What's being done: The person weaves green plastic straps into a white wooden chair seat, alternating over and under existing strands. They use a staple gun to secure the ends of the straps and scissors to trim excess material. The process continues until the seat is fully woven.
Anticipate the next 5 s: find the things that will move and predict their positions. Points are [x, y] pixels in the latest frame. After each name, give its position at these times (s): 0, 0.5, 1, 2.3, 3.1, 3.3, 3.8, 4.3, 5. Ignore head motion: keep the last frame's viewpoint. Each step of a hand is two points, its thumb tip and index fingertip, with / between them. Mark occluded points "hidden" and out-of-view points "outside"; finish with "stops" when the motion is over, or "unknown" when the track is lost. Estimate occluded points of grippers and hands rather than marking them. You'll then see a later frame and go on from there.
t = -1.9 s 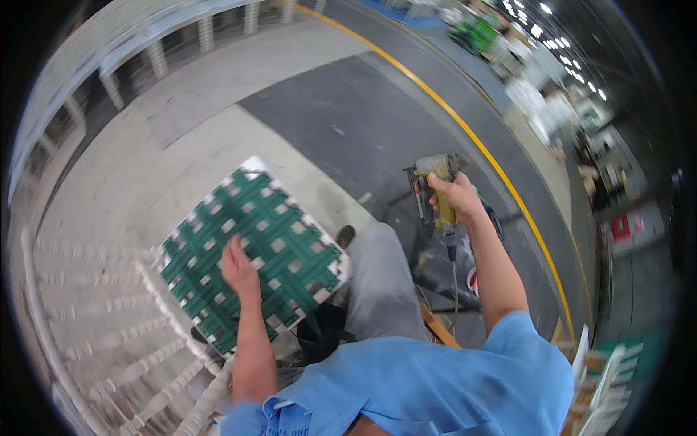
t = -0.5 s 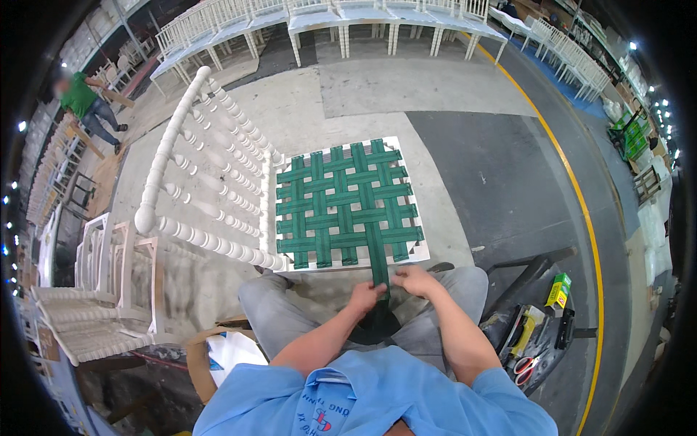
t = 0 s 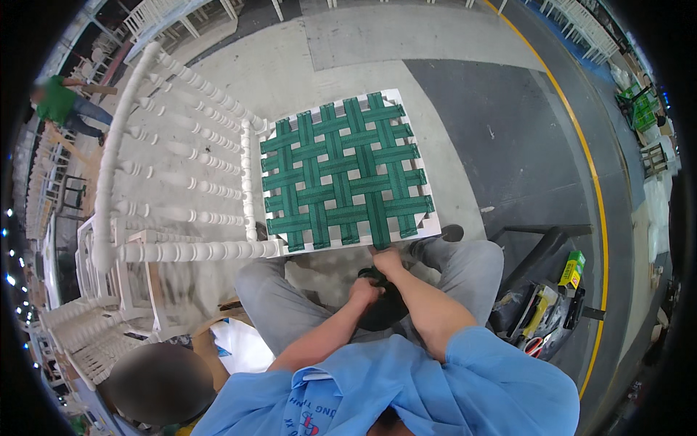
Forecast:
yellow pneumatic staple gun: [538, 310] [538, 310] [538, 310] [554, 294] [405, 256] [403, 256] [403, 256] [439, 277] [404, 251]
green webbing strap: [380, 262] [381, 261] [380, 267] [385, 238] [392, 239] [392, 238] [389, 236] [383, 260] [358, 255]
left hand: [383, 284]/[378, 281] [370, 242]/[382, 239] [350, 237]/[360, 227] [362, 225]/[374, 216] [367, 222]/[381, 217] [368, 223]/[382, 219] [370, 224]/[383, 225] [386, 272]/[392, 262] [370, 211]/[377, 218]
right hand: [367, 253]/[376, 249] [366, 265]/[375, 255] [370, 263]/[375, 249] [548, 301]/[554, 282] [388, 249]/[392, 248] [382, 249]/[389, 247] [386, 250]/[390, 249] [429, 258]/[428, 257] [386, 241]/[393, 237]

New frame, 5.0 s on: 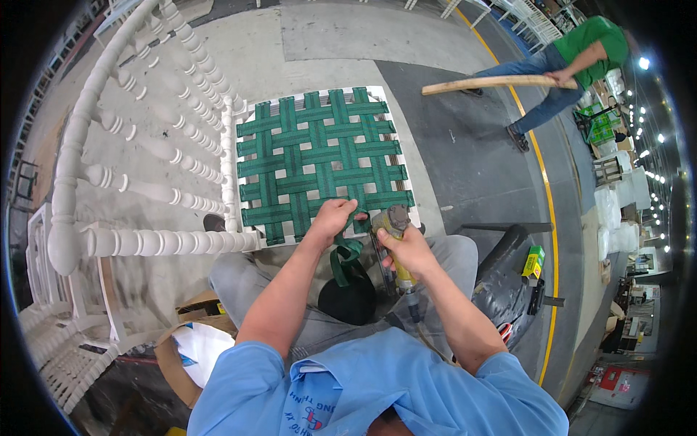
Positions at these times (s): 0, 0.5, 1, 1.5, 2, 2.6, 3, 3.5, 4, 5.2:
white wooden chair with woven green seat: [292, 166] [292, 166] [292, 166] [292, 166] [292, 166] [292, 166] [292, 166] [292, 166] [292, 166] [300, 148]
yellow pneumatic staple gun: [394, 242] [384, 244] [436, 245] [510, 299] [499, 306] stops
red-and-white-handled scissors: [506, 330] [506, 330] [506, 330] [506, 330] [507, 326] [521, 314] [424, 248] [396, 239] [521, 318] [510, 336]
green webbing strap: [346, 245] [342, 248] [343, 247] [350, 259] [356, 261] [346, 247] [348, 234] [352, 237] [376, 280] [345, 261]
left hand: [356, 200]/[361, 208] [354, 198]/[360, 210] [352, 208]/[354, 211] [353, 244]/[344, 226] [353, 235]/[341, 232] [346, 217]/[353, 216] [344, 199]/[349, 207] [358, 212]/[363, 217] [385, 277]/[386, 275] [337, 232]/[344, 230]
right hand: [378, 231]/[381, 227] [366, 234]/[368, 228] [422, 230]/[421, 225] [517, 281]/[509, 283] [497, 324]/[508, 323] [517, 319]/[522, 307] [421, 263]/[424, 234] [393, 247]/[389, 228] [515, 315]/[528, 316] [402, 194]/[405, 194]

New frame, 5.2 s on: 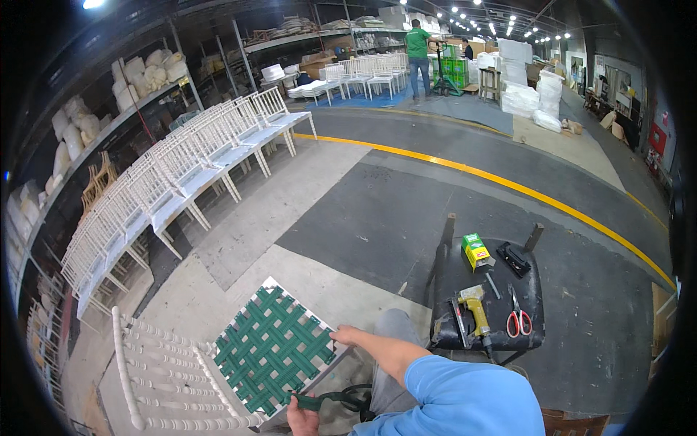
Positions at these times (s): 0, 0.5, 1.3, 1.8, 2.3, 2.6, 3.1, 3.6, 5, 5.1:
white wooden chair with woven green seat: [254, 358] [245, 376] [263, 375] stops
green webbing strap: [313, 402] [311, 423] [302, 401] [306, 375] [291, 377] [272, 371] [268, 368] [290, 372] [245, 365] [245, 365]
left hand: [291, 390]/[296, 386] [291, 413]/[301, 409] [272, 395]/[269, 392] [269, 367]/[266, 371] [272, 361]/[265, 364] [260, 363]/[264, 370] [264, 366]/[264, 371] [216, 343]/[221, 345] [236, 367]/[236, 365] [234, 366]/[234, 363]
right hand: [327, 334]/[335, 329] [318, 370]/[322, 357] [337, 410]/[344, 407] [331, 375]/[337, 370] [267, 369]/[279, 379] [270, 353]/[268, 370] [265, 351]/[262, 369] [309, 388]/[305, 378] [236, 357]/[231, 353] [237, 357]/[232, 354]

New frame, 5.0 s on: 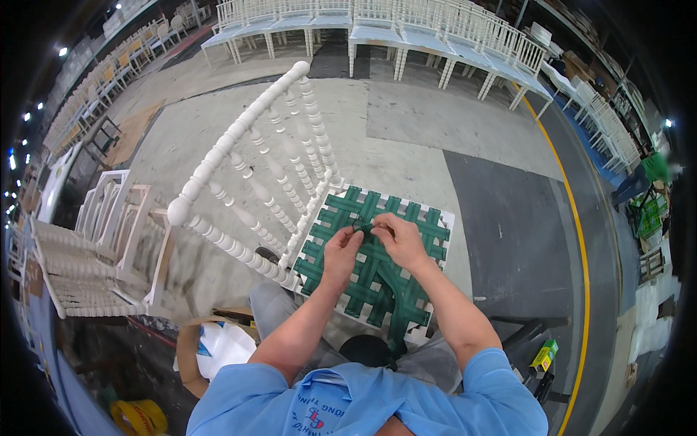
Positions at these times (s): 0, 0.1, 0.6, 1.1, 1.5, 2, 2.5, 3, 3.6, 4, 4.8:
yellow pneumatic staple gun: [501, 388] [501, 388] [501, 388] [501, 388] [501, 388] [501, 388] [501, 388] [499, 382] [419, 207] [364, 194] [358, 195]
green webbing strap: [372, 242] [373, 242] [370, 241] [368, 238] [350, 212] [361, 213] [393, 273] [392, 273] [372, 257] stops
left hand: [361, 233]/[361, 229] [361, 230]/[363, 227] [367, 235]/[363, 226] [369, 241]/[372, 240] [343, 208]/[340, 200] [356, 210]/[351, 199] [349, 207]/[343, 194] [349, 211]/[344, 197] [351, 214]/[345, 199] [355, 213]/[349, 198] [348, 210]/[349, 208]
right hand: [376, 230]/[376, 222] [378, 231]/[377, 224] [376, 230]/[374, 224] [360, 216]/[360, 215] [345, 195]/[344, 195] [357, 187]/[359, 182] [501, 352]/[501, 352] [498, 382]/[509, 384] [408, 198]/[411, 198] [348, 185]/[354, 189] [342, 190]/[348, 194]

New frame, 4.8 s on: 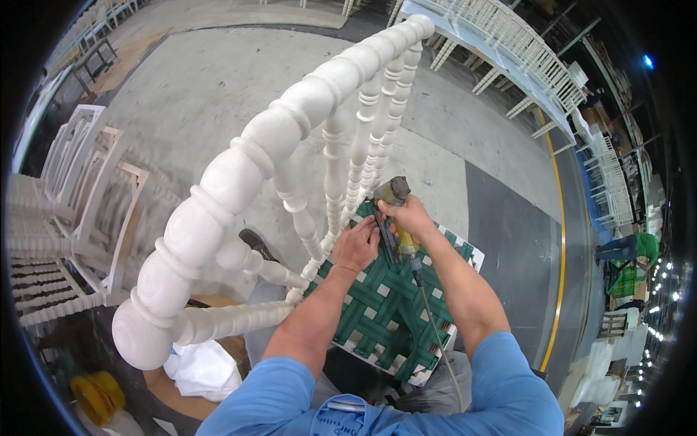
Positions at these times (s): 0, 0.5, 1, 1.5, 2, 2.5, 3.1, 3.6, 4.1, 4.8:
white wooden chair with woven green seat: [365, 289] [365, 289] [365, 289] [365, 289] [394, 264] [409, 271] [402, 232] [388, 242] [388, 242] [372, 231]
yellow pneumatic staple gun: [396, 216] [398, 219] [425, 226] [507, 413] [473, 425] stops
green webbing strap: [401, 303] [404, 304] [408, 285] [436, 330] [444, 351] [444, 351] [430, 330] [415, 356] [421, 374] [420, 342]
left hand: [377, 228]/[377, 224] [378, 229]/[377, 229] [380, 230]/[377, 228] [380, 219]/[378, 208] [360, 344]/[361, 350] [369, 323]/[379, 325] [358, 288]/[355, 286] [394, 329]/[386, 328] [395, 379]/[389, 377] [350, 274]/[342, 283]
right hand: [378, 203]/[384, 209] [379, 208]/[385, 213] [403, 212]/[407, 220] [518, 400]/[513, 398] [484, 423]/[481, 425] [441, 342]/[448, 333] [385, 318]/[409, 308] [415, 319]/[409, 315] [393, 283]/[388, 294] [392, 337]/[385, 347]

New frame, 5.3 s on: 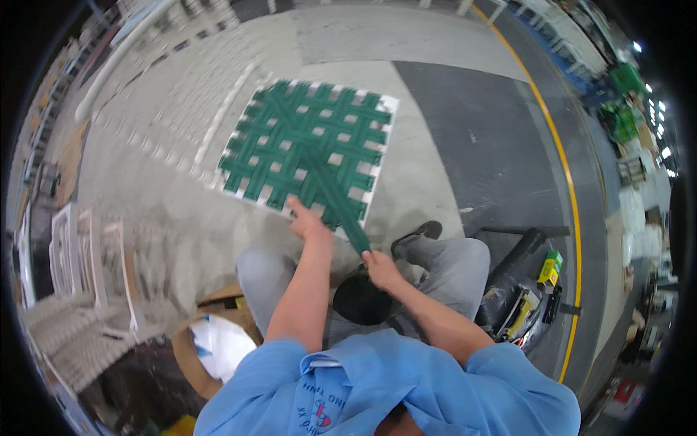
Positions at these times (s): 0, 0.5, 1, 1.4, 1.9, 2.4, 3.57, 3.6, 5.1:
yellow pneumatic staple gun: [522, 313] [522, 313] [522, 313] [523, 319] [521, 308] [444, 242] [375, 233] [380, 232] [385, 225]
green webbing strap: [351, 223] [360, 227] [368, 229] [371, 235] [363, 235] [351, 229] [334, 230] [337, 228] [314, 223]
left hand: [291, 197]/[296, 211] [360, 242]/[357, 248] [367, 235]/[347, 244] [367, 238]/[349, 247] [358, 238]/[339, 248] [365, 243]/[350, 251] [368, 248]/[356, 252] [368, 247]/[356, 251] [331, 189]/[342, 191]
right hand: [363, 250]/[364, 263] [347, 243]/[346, 244] [357, 251]/[357, 251] [532, 303]/[539, 308] [518, 309]/[531, 305] [434, 239]/[432, 231] [352, 232]/[359, 230] [354, 229]/[360, 228] [362, 220]/[370, 220]

